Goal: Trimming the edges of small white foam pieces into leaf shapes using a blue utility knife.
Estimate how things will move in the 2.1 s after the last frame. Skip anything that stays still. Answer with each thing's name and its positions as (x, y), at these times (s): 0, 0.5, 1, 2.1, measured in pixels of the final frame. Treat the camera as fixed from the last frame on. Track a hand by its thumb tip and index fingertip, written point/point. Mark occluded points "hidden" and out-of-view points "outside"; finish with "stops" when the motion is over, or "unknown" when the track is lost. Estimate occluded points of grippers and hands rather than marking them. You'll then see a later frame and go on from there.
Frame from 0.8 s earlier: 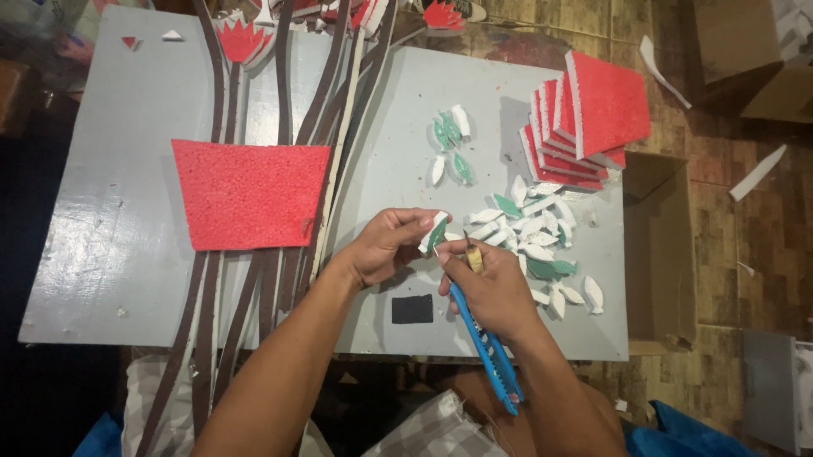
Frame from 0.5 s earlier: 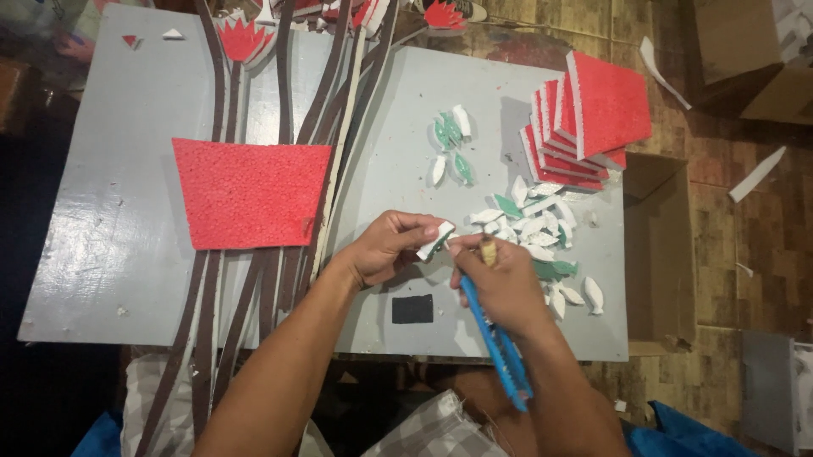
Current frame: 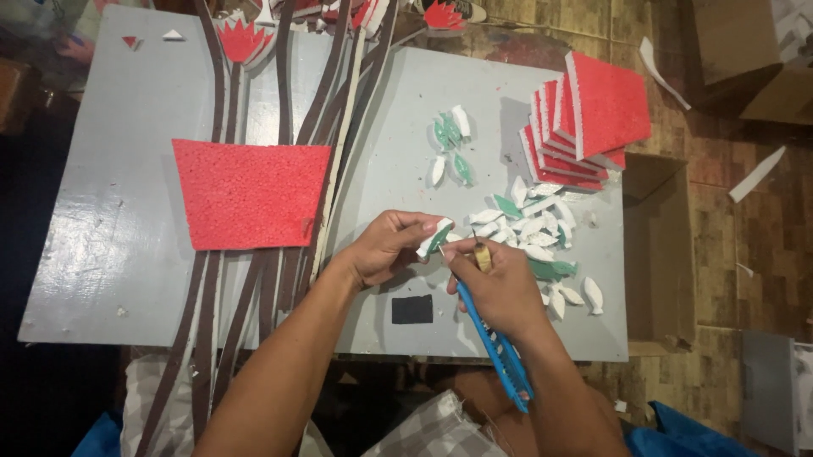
green and white foam leaf: (436, 237) (436, 239) (438, 238) (417, 204)
left hand: (434, 226)/(446, 221) (436, 228)/(446, 223) (438, 226)/(447, 222) (405, 194)/(420, 182)

